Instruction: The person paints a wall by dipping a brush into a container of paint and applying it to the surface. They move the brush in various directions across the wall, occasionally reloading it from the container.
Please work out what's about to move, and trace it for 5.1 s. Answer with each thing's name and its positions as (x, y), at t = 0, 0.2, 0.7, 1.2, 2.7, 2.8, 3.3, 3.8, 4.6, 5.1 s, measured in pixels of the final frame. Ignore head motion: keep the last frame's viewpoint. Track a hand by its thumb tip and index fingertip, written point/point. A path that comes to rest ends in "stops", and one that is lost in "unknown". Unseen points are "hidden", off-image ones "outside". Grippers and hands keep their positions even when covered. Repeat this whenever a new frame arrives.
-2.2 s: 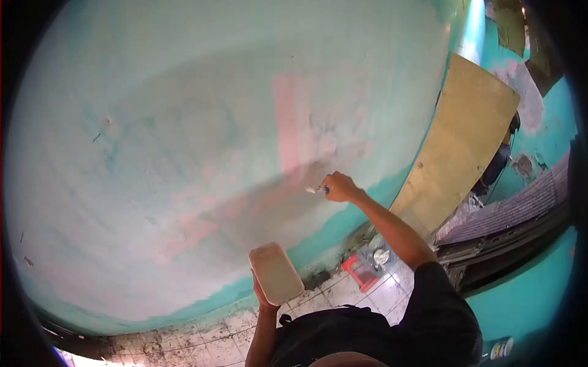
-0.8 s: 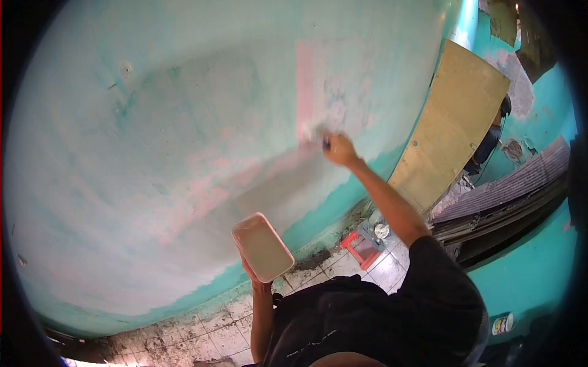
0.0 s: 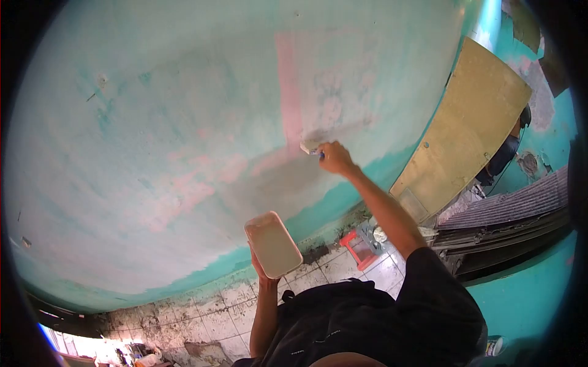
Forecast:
paintbrush with blue handle: (316, 151) (312, 43) (310, 175) (326, 8) (303, 108) (305, 165) (306, 107) (312, 74) outside (320, 72)
pink rectangular paint container: (273, 245) (275, 246) (253, 254) (243, 254) (279, 244) (279, 246) (279, 249) (277, 239) (261, 234) (255, 238)
left hand: (252, 244)/(270, 229) (251, 244)/(270, 230) (230, 252)/(250, 238) (221, 249)/(241, 238) (262, 242)/(278, 227) (261, 247)/(276, 230) (265, 250)/(279, 234) (260, 238)/(276, 223) (243, 227)/(263, 219) (234, 231)/(251, 223)
right hand: (323, 153)/(320, 145) (324, 49)/(321, 41) (316, 175)/(312, 169) (329, 18)/(332, 8) (305, 126)/(305, 122) (302, 177)/(303, 174) (308, 121)/(307, 123) (319, 74)/(315, 89) outside (329, 73)/(328, 68)

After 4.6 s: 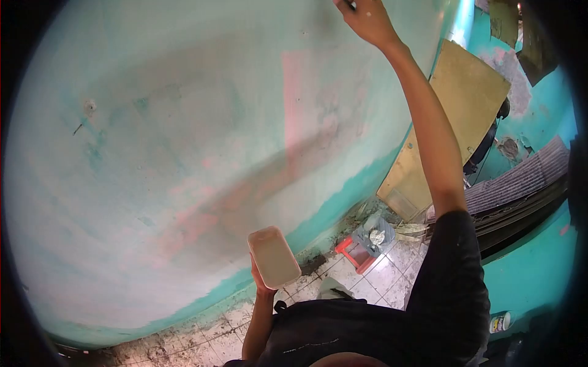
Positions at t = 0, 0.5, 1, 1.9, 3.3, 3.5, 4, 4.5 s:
paintbrush with blue handle: (348, 4) (321, 91) outside hidden (332, 57) (319, 116) (317, 142) (311, 218)
pink rectangular paint container: (274, 258) (267, 262) (269, 254) hidden (273, 276) (282, 280) (305, 297) (311, 301)
left hand: (254, 253)/(273, 242) (245, 258)/(261, 247) (246, 252)/(264, 240) unknown
right hand: (337, 2)/outside (331, 92)/(329, 87) outside unknown

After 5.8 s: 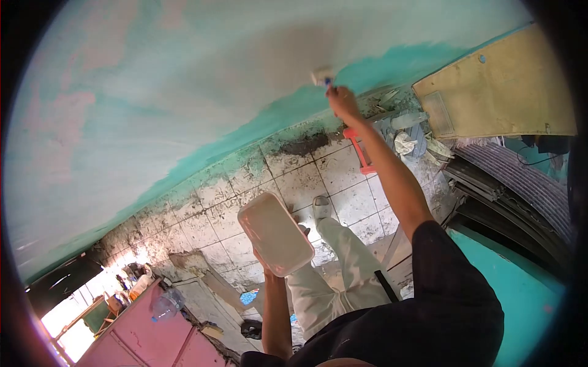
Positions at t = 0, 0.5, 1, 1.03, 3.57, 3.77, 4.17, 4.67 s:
paintbrush with blue handle: (327, 82) (323, 102) (323, 76) (320, 85) hidden (308, 56) hidden (327, 48)
pink rectangular paint container: (276, 234) (274, 224) (271, 221) (271, 222) (179, 213) (186, 198) (184, 199) (202, 254)
left hand: (251, 235)/(272, 209) (256, 222)/(271, 201) (250, 215)/(273, 195) (250, 215)/(273, 194) (133, 223)/(182, 166) (136, 207)/(185, 144) (132, 210)/(183, 143) (164, 253)/(204, 203)
right hand: (329, 88)/(330, 101) (324, 95)/(327, 101) (321, 85)/(321, 93) (319, 94)/(319, 102) unknown

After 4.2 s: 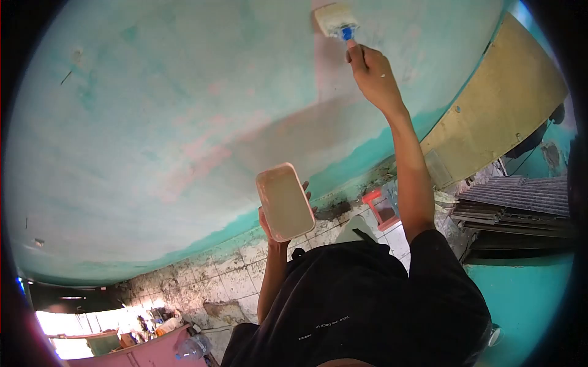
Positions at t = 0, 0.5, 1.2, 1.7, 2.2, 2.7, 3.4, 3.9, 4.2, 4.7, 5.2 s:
paintbrush with blue handle: (345, 32) (340, 142) (342, 154) (336, 151) (340, 124) (337, 136) (338, 154) (334, 176) (333, 141) (338, 134) (338, 157)
pink rectangular paint container: (285, 202) (285, 236) (310, 253) (312, 262) (297, 258) (293, 253) (295, 253) (302, 259) (304, 253) (303, 255) (296, 247)
left hand: (258, 204)/(285, 179) (265, 232)/(289, 211) (300, 247)/(313, 234) (305, 255)/(306, 244) (284, 255)/(291, 245) (280, 251)/(287, 245) (288, 247)/(298, 239) (290, 254)/(299, 246) (291, 249)/(302, 239) (288, 254)/(301, 243) (276, 248)/(293, 229)
right hand: (350, 49)/(349, 65) (347, 147)/(347, 145) (346, 162)/(342, 152) (337, 158)/(335, 148) (338, 129)/(338, 120) (336, 145)/(333, 138) (339, 161)/(338, 163) (334, 180)/(337, 182) (332, 149)/(331, 151) (339, 136)/(342, 148) (338, 157)/(339, 163)

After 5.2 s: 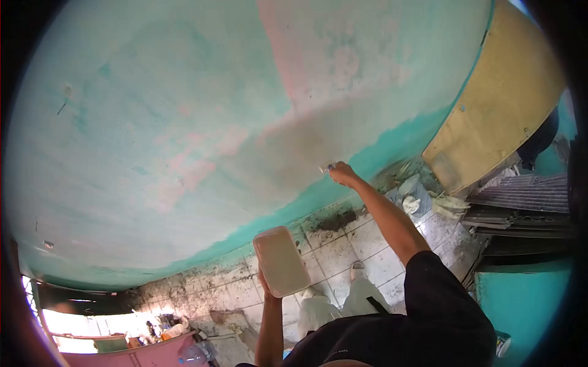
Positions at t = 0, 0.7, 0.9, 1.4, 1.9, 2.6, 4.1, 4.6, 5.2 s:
paintbrush with blue handle: (330, 168) (323, 128) (336, 112) (319, 7) hidden hidden (281, 221) (267, 243) (348, 208)
pink rectangular paint container: (281, 261) (267, 235) (269, 239) (271, 233) (272, 224) (286, 208) (251, 249) (260, 234) (322, 222)
left hand: (259, 263)/(279, 243) (247, 227)/(266, 218) (250, 233)/(268, 224) (252, 221)/(271, 214) (251, 214)/(269, 205) (263, 202)/(287, 193) (234, 241)/(255, 229) (230, 222)/(254, 212) (297, 208)/(319, 200)
right hand: (329, 168)/(331, 174) (322, 138)/(329, 148) (336, 110)/(341, 122) (323, 13)/(328, 32) unknown

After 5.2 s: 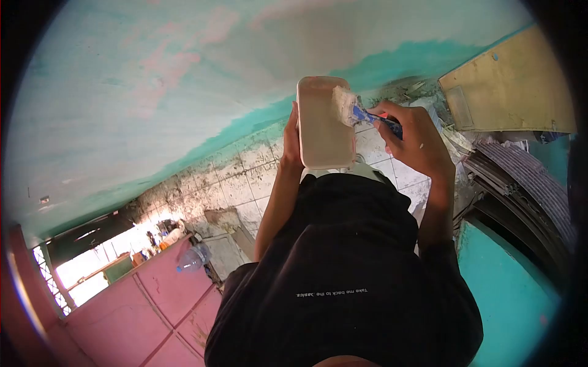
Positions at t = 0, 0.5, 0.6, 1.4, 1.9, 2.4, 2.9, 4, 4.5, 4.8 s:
paintbrush with blue handle: (361, 114) (406, 141) (410, 138) (406, 134) (406, 137) (410, 125) (375, 99) hidden hidden hidden
pink rectangular paint container: (325, 123) (369, 132) (372, 133) (388, 142) (384, 136) (372, 112) (338, 103) (229, 117) (242, 112) (250, 106)
left hand: (297, 103)/(324, 97) (344, 112)/(370, 107) (345, 111)/(370, 107) (363, 119)/(387, 114) (354, 116)/(379, 109) (336, 95)/(364, 86) (300, 93)/(330, 69) (199, 115)/(223, 98) (210, 103)/(239, 86) (217, 93)/(248, 76)
right hand: (380, 125)/(378, 113) (418, 146)/(418, 143) (426, 147)/(424, 143) (418, 138)/(419, 135) (423, 142)/(422, 135) (430, 145)/(434, 139) (392, 122)/(387, 115) unknown

